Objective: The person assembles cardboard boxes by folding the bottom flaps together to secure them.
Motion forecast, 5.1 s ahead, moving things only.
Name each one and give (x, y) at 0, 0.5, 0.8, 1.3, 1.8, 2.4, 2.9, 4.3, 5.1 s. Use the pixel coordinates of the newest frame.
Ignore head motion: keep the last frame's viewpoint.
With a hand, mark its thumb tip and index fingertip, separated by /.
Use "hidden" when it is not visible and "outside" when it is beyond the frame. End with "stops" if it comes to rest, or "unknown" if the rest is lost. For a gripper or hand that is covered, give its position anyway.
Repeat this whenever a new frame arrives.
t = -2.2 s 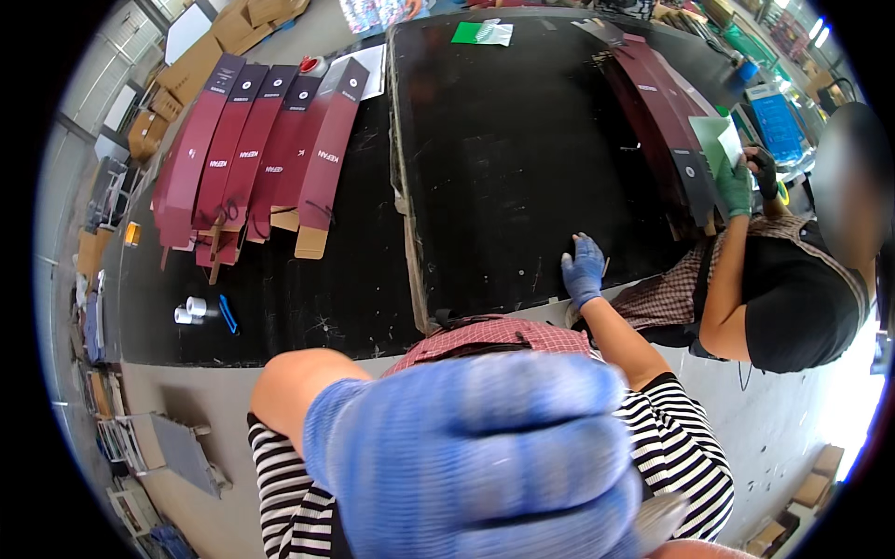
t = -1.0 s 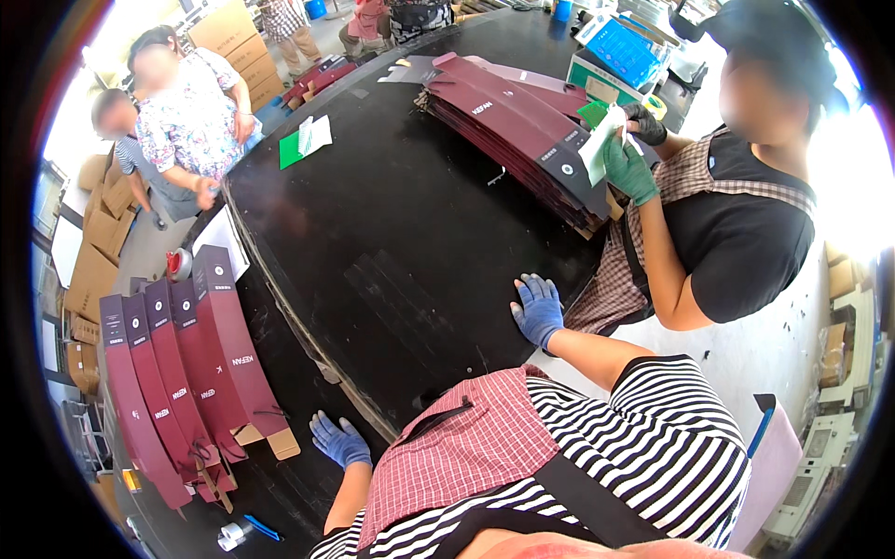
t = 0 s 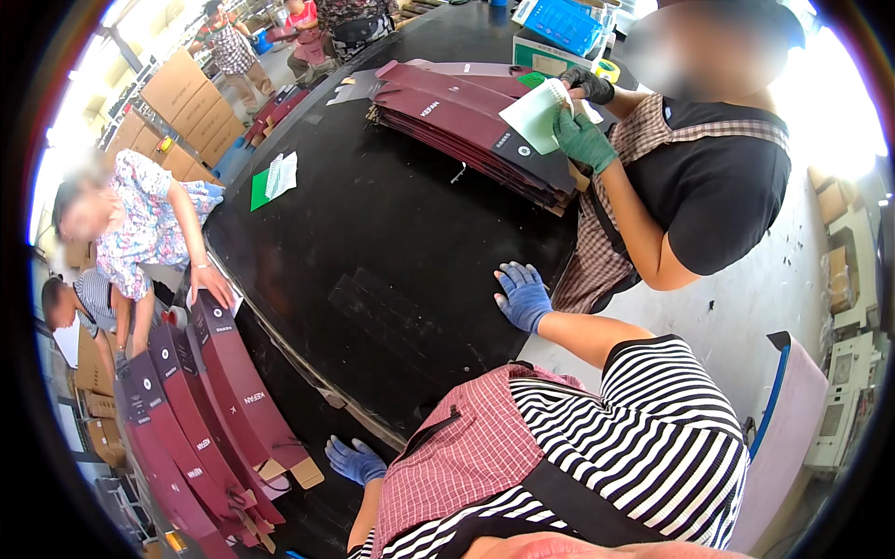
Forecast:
maroon and navy cardboard box: (468, 119) (468, 119) (468, 119) (468, 119) (468, 119) (468, 119) (468, 119) (361, 286) (292, 343)
left hand: (352, 439)/(330, 435) (365, 441)/(340, 438) (368, 435)/(341, 433) (365, 432)/(338, 431) (364, 437)/(338, 435) (363, 434)/(337, 431) (362, 434)/(336, 431) (371, 421)/(340, 417) (263, 461)/(228, 439)
right hand: (497, 295)/(499, 270) (495, 294)/(492, 271) (510, 288)/(506, 264) (510, 284)/(508, 261) (505, 289)/(504, 265) (505, 290)/(504, 265) (504, 289)/(505, 264) (458, 320)/(470, 309) (595, 286)/(561, 244)

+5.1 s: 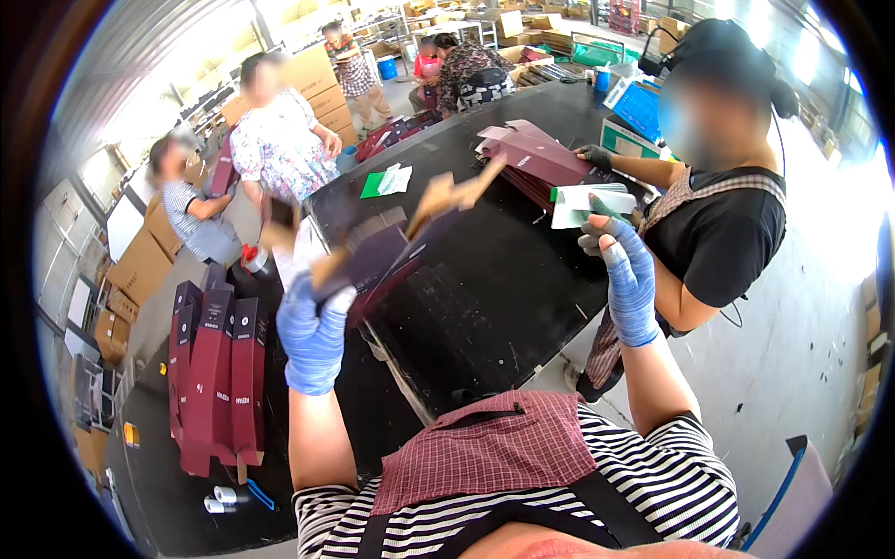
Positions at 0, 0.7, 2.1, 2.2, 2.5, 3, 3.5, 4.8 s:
maroon and navy cardboard box: (385, 266) (419, 278) (470, 274) (471, 278) (479, 287) (498, 286) (514, 285) (512, 278)
left hand: (344, 289)/(329, 264) (402, 319)/(330, 255) (377, 305)/(282, 172) (387, 297)/(288, 164) (463, 333)/(385, 229) (481, 375)/(436, 264) (479, 372)/(446, 262) (489, 369)/(469, 274)
right hand: (604, 239)/(590, 220) (467, 310)/(453, 188) (497, 351)/(531, 118) (497, 358)/(526, 122) (502, 347)/(507, 157) (556, 332)/(493, 210) (592, 267)/(517, 205) (557, 327)/(536, 218)

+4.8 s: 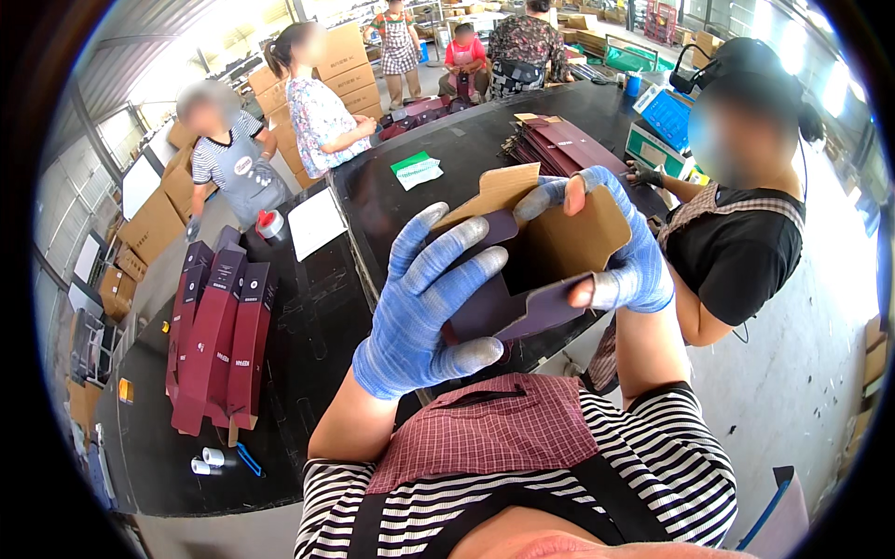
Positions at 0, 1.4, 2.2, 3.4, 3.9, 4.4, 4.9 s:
maroon and navy cardboard box: (531, 266) (571, 263) (413, 278) (486, 297) (433, 298) (425, 301) (422, 285)
left hand: (505, 352)/(495, 254) (535, 346)/(538, 258) (464, 342)/(444, 284) (507, 339)/(486, 289) (513, 355)/(482, 302) (518, 364)/(481, 313) (519, 370)/(480, 320)
right hand: (580, 314)/(568, 205) (582, 256)/(595, 169) (480, 239)/(454, 164) (528, 192)/(457, 194) (483, 260)/(464, 233) (479, 279)/(454, 253) (476, 272)/(446, 246)

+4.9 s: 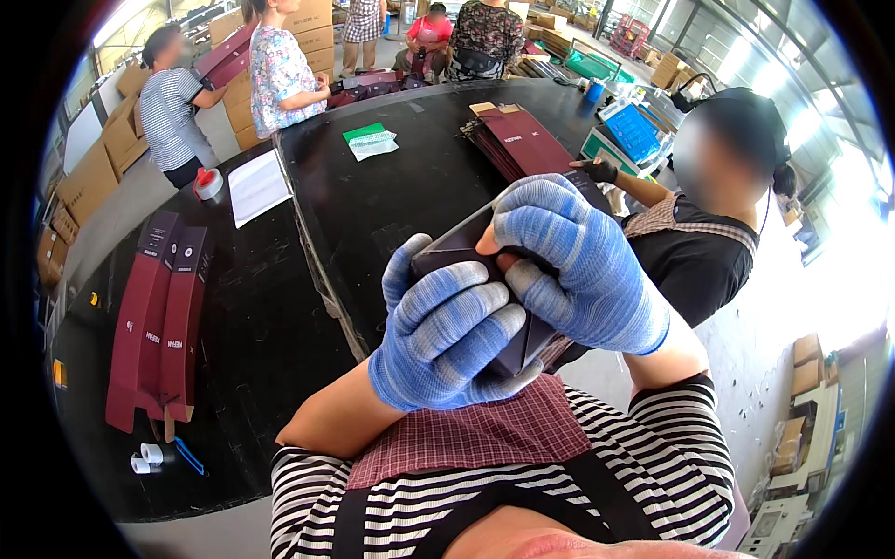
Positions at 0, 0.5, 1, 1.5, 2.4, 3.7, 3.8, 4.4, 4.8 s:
maroon and navy cardboard box: (496, 279) (485, 282) (508, 291) (491, 263) (265, 256) (229, 294) stops
maroon and navy cardboard box: (529, 144) (529, 144) (529, 144) (529, 144) (529, 144) (389, 248) (411, 201) (390, 194) (413, 200)
left hand: (539, 365)/(517, 315) (530, 355)/(514, 308) (528, 362)/(510, 316) (520, 334)/(444, 232) (281, 311)/(222, 272) (392, 282)/(402, 254) (400, 248)/(402, 218) (461, 274)/(384, 181) (469, 267)/(391, 181)
right hand: (515, 264)/(492, 234) (501, 260)/(472, 185) (499, 262)/(462, 216) (597, 310)/(522, 168) (493, 223)/(488, 212) (509, 213)/(502, 214) (540, 179)/(528, 171) (471, 168)/(452, 129) (482, 203)/(452, 148)

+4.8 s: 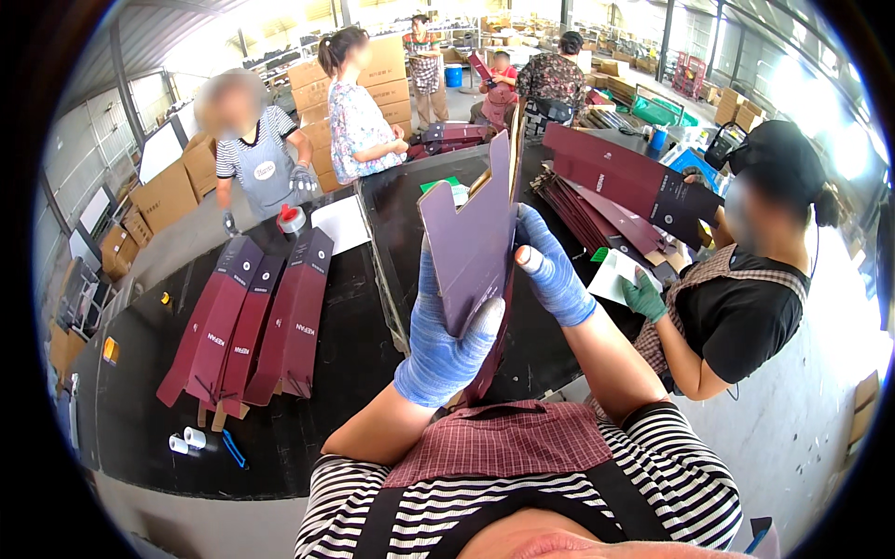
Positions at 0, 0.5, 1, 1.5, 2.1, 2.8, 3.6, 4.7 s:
maroon and navy cardboard box: (475, 252) (539, 252) (541, 282) (531, 292) (499, 298) (464, 302) (471, 287) (453, 296)
left hand: (500, 307)/(440, 233) (532, 328)/(509, 255) (482, 214)/(509, 135) (482, 216)/(481, 183) (443, 208)/(443, 202) (441, 226)/(422, 192) (408, 229)/(418, 187) (482, 360)/(423, 243)
right hand: (515, 253)/(499, 205) (536, 170)/(513, 152) (511, 202)/(493, 171) (499, 209)/(494, 217) (573, 262)/(540, 227) (531, 215)/(510, 218) (491, 263)/(526, 170) (519, 333)/(489, 284)

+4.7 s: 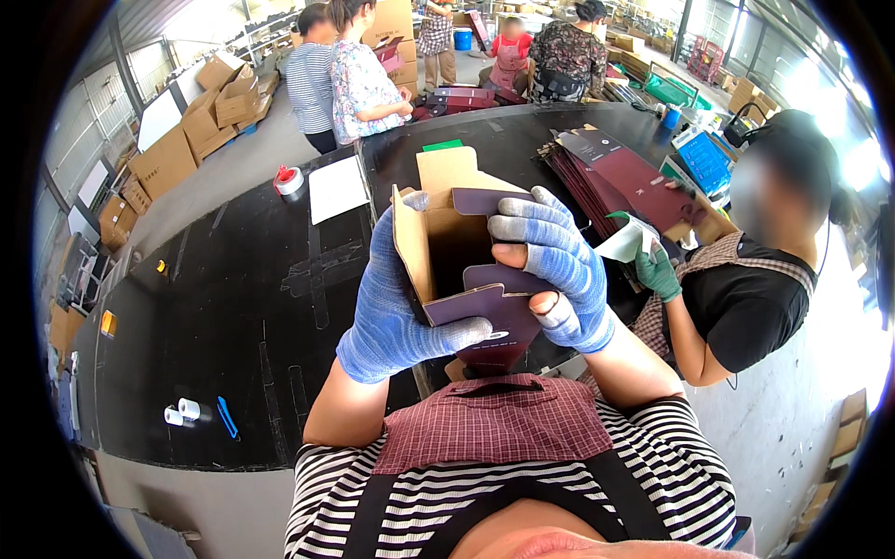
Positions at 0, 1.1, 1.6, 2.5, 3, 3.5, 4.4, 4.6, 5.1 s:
maroon and navy cardboard box: (473, 273) (469, 261) (494, 280) (495, 272) (495, 277) (492, 283) (487, 275) (485, 270) (477, 267)
left hand: (483, 334)/(424, 203) (462, 285)/(425, 180) (462, 312)/(481, 248) (464, 314)/(470, 265) (466, 314)/(470, 280) (467, 324)/(469, 294) (455, 334)/(468, 266) (450, 327)/(464, 261) (482, 337)/(448, 214)
right hand: (527, 306)/(495, 250) (515, 294)/(482, 261) (511, 351)/(500, 229) (501, 352)/(493, 234) (501, 349)/(502, 266) (500, 359)/(501, 275) (503, 345)/(502, 248) (507, 340)/(512, 202) (492, 341)/(519, 183)

